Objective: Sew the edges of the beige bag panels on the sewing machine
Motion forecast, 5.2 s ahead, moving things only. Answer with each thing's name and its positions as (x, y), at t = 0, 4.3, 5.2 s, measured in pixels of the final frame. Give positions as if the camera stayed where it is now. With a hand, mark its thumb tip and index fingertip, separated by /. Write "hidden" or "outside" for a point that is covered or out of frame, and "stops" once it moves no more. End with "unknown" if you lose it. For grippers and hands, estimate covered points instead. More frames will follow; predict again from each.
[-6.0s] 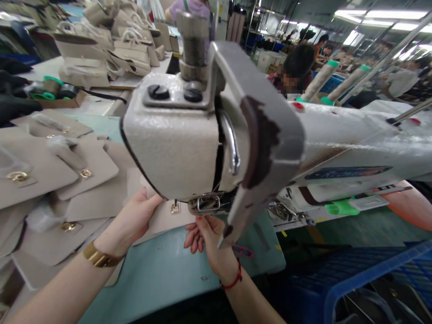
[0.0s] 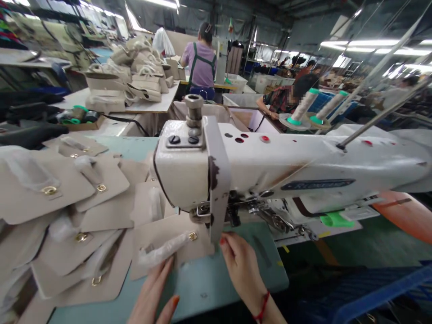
right hand: (224, 239)/(216, 239) (197, 223)/(194, 241) (201, 225)/(195, 243)

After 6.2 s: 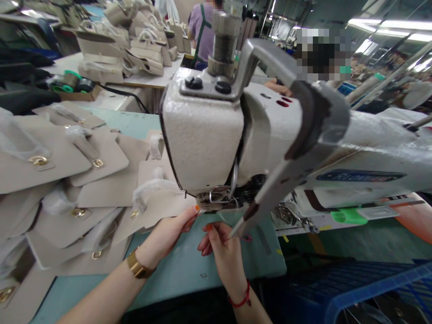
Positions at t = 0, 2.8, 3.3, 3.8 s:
beige bag panel with plastic-wrapped handle and gold fittings: (157, 206) (192, 270) (192, 258) (192, 270)
left hand: (196, 208)/(191, 221) (200, 203)/(201, 199) (188, 237)/(181, 214) unknown
right hand: (209, 223)/(203, 232) (201, 217)/(200, 232) (203, 242)/(203, 259) (202, 247)/(201, 260)

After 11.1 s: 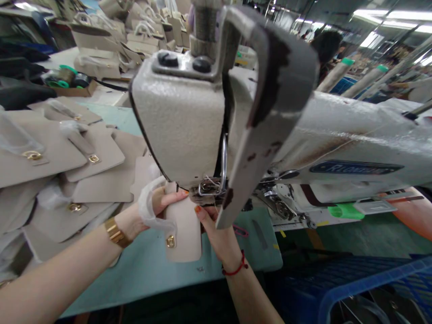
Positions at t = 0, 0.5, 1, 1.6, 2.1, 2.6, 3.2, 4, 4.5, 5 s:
beige bag panel with plastic-wrapped handle and gold fittings: (181, 214) (181, 217) (182, 213) (183, 210) (184, 209) (186, 212) (187, 214) (184, 208) (186, 207) (178, 201)
left hand: (189, 194)/(194, 187) (193, 195)/(192, 195) (189, 197)/(188, 193) (191, 191)/(197, 185) (190, 194)/(187, 189) (197, 199)/(188, 187) (197, 203)/(193, 192) (196, 194)/(190, 180) unknown
right hand: (198, 208)/(194, 221) (194, 210)/(192, 228) (195, 209)/(192, 225) (197, 205)/(194, 219) (196, 213)/(193, 224) (213, 207)/(211, 219) (214, 207)/(211, 213) (211, 206)/(208, 217) (202, 208)/(198, 215) (197, 209)/(193, 223)

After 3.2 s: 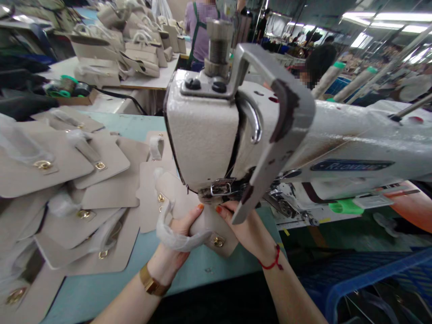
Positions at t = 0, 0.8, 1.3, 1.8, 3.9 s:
beige bag panel with plastic-wrapped handle and gold fittings: (194, 216) (191, 210) (193, 209) (185, 203) (182, 199)
left hand: (203, 205)/(199, 194) (202, 196)/(194, 183) unknown
right hand: (220, 208)/(217, 214) (217, 207)/(215, 218) (208, 209)/(204, 216) (204, 211)/(200, 224) (206, 229)/(200, 240)

